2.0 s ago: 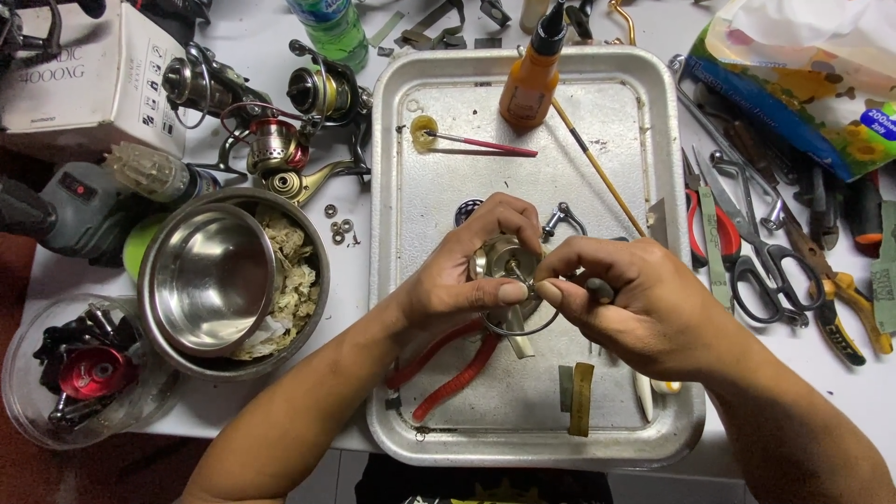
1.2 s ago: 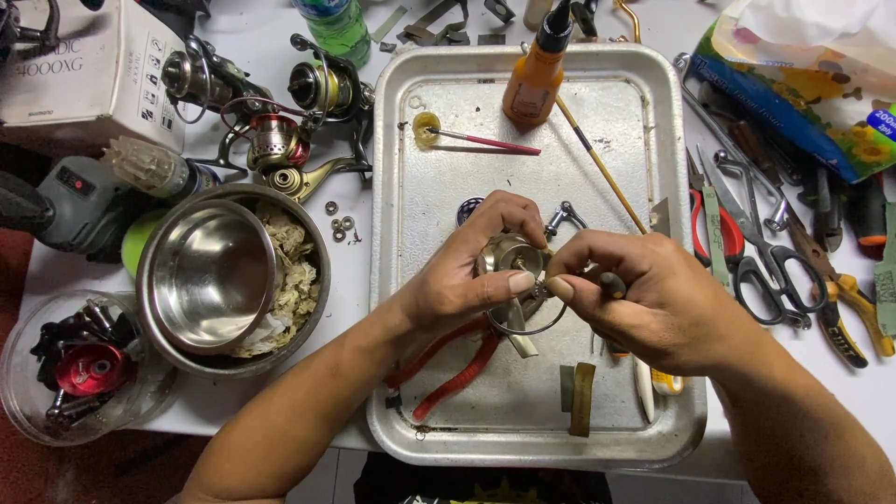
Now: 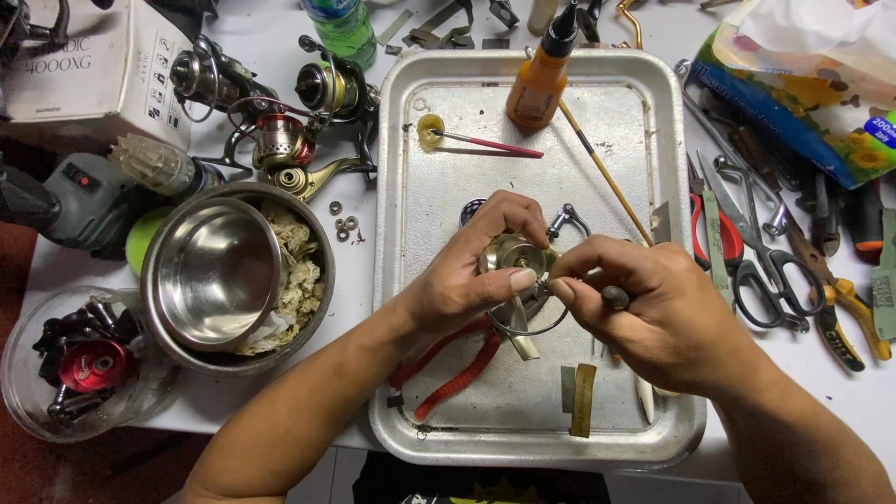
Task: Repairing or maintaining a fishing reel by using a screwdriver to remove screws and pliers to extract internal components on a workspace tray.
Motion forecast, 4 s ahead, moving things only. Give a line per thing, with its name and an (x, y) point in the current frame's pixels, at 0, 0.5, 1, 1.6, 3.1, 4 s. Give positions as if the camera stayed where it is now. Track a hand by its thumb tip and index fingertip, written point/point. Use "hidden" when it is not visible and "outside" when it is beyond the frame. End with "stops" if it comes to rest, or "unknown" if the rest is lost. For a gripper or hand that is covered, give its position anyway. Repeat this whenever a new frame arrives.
silver spinning reel body: (515, 274) (521, 286) (539, 327) (488, 243) (517, 277) (536, 294)
thin file with black and yellow handle: (610, 295) (687, 266) (683, 222) (690, 197) (622, 226) (646, 228)
small toothed metal washer: (545, 284) (603, 258) (618, 223) (642, 204) (571, 243) (595, 215)
left hand: (526, 278)/(543, 247) (521, 284)/(544, 256) (568, 343)/(569, 313) (471, 203)/(504, 202) (489, 217)/(530, 253) (536, 281)/(558, 250)
right hand: (559, 287)/(560, 299) (622, 259)/(620, 274) (626, 220)/(630, 240) (655, 209)/(652, 218) (582, 242)/(578, 251) (610, 222)/(605, 218)

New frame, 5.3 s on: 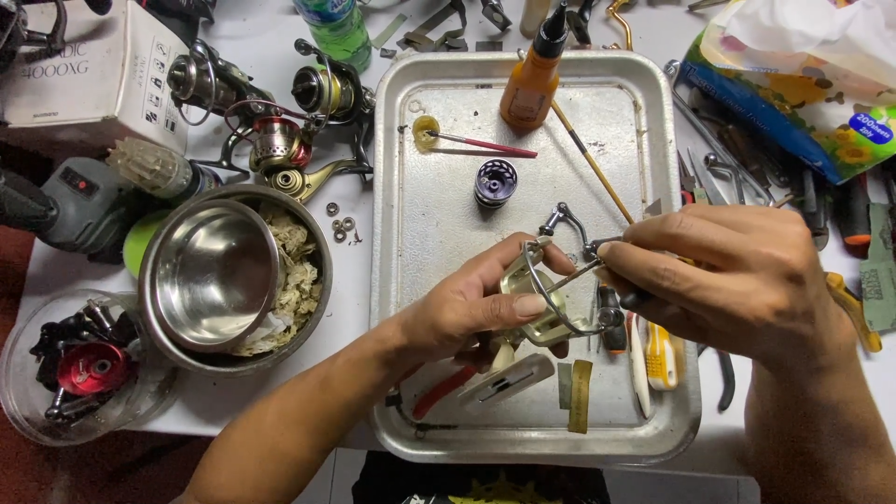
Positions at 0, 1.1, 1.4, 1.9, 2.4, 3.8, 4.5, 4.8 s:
silver spinning reel body: (529, 319) (520, 318) (515, 315) (505, 310) (502, 312) (512, 276) stops
thin file with black and yellow handle: (626, 297) (615, 314) (604, 319) (597, 314) (606, 300) (601, 229) (586, 233) (601, 210)
small toothed metal washer: (594, 252) (580, 255) (576, 257) (571, 255) (567, 249) (549, 222) (548, 219) (553, 211)
left hand: (538, 307)/(571, 270) (521, 306)/(555, 266) (515, 306)/(550, 264) (514, 297)/(542, 277) (515, 291)/(534, 270) (494, 245)/(546, 256) (491, 242)/(532, 256) (502, 237)/(524, 267)
right hand: (602, 291)/(608, 258) (602, 275)/(592, 252) (597, 263)/(590, 260) (596, 277)/(579, 256) (578, 272)/(570, 246) (558, 233)/(555, 220) (559, 229)/(550, 224) (562, 216)/(559, 210)

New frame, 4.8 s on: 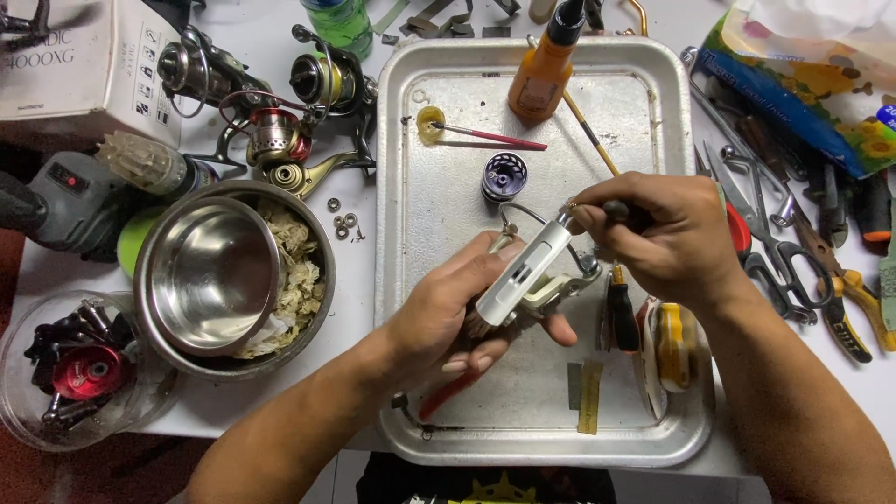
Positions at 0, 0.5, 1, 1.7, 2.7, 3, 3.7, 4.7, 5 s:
silver spinning reel body: (529, 280) (511, 239) (473, 250) (462, 245) stops
thin file with black and yellow handle: (619, 211) (675, 173) (676, 176) (618, 228) (651, 228) (791, 287) (716, 279) (603, 281) (595, 280)
small toothed metal washer: (568, 211) (619, 184) (621, 184) (577, 247) (536, 286) (532, 291) (534, 293) (511, 269) (507, 266)
left hand: (516, 241)/(538, 272) (516, 228)/(499, 208) (486, 246)/(454, 205) (473, 255)/(424, 196) (534, 309)/(537, 279) (526, 306)/(535, 278) (522, 306)/(529, 284) (511, 286)/(522, 257) (507, 285)/(515, 256)
right hand: (577, 217)/(575, 210) (629, 188)/(621, 192) (627, 189)/(626, 190) (589, 253)/(582, 261) (619, 241)/(585, 252) outside/(790, 237) (773, 283)/(743, 259) (612, 304)/(580, 267) (593, 298)/(575, 271)

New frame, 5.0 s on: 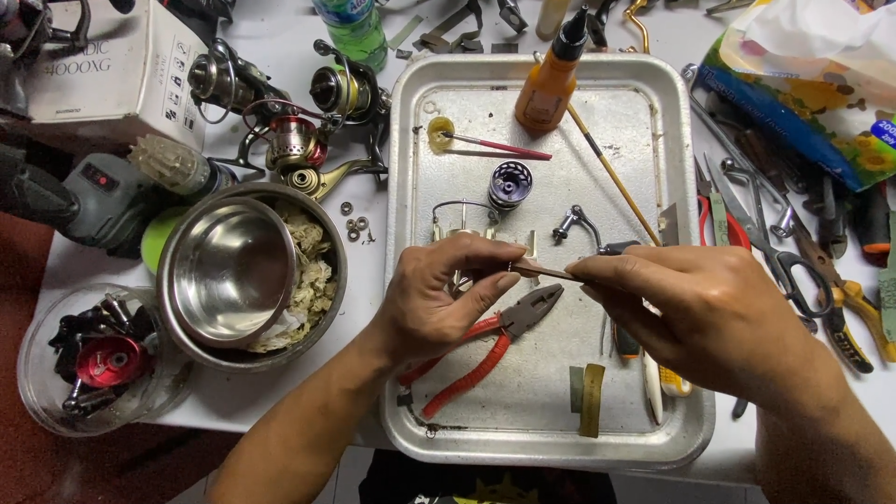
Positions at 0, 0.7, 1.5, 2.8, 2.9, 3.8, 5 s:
thin file with black and yellow handle: (595, 280) (568, 295) hidden (597, 316) (599, 316) (617, 309) (633, 311)
small toothed metal washer: (511, 266) hidden hidden (549, 315) (547, 314) (544, 316) hidden
left hand: (511, 284)/(519, 257) (525, 288)/(532, 270) (534, 323)/(541, 307) (544, 316)/(555, 301) (543, 319)/(554, 303) (544, 326)/(542, 312) (547, 313)/(546, 310)
right hand: (593, 297)/(576, 271) (552, 309)/(530, 268) (576, 336)/(533, 303) (563, 319)/(547, 311) (556, 321)/(548, 311) (549, 319)/(553, 310) (582, 309)/(534, 285)

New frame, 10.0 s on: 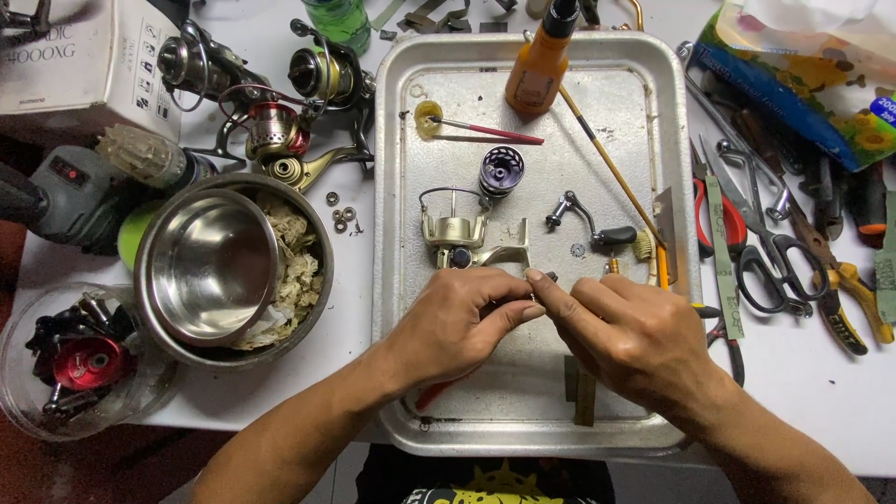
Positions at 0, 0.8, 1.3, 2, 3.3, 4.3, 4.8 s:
thin file with black and yellow handle: (630, 305) (632, 305) (630, 303) (637, 303) (618, 301) (612, 304) (610, 299)
left hand: (541, 304)/(546, 298) (541, 308)/(541, 309) (540, 309)/(550, 306) (539, 308)/(538, 319) (524, 299)/(552, 295) stops
right hand: (563, 304)/(530, 277) (557, 304)/(530, 275) (558, 304)/(530, 275) (562, 309)/(529, 277) (588, 299)/(569, 273) (571, 303)/(563, 297) (586, 301)/(580, 294)

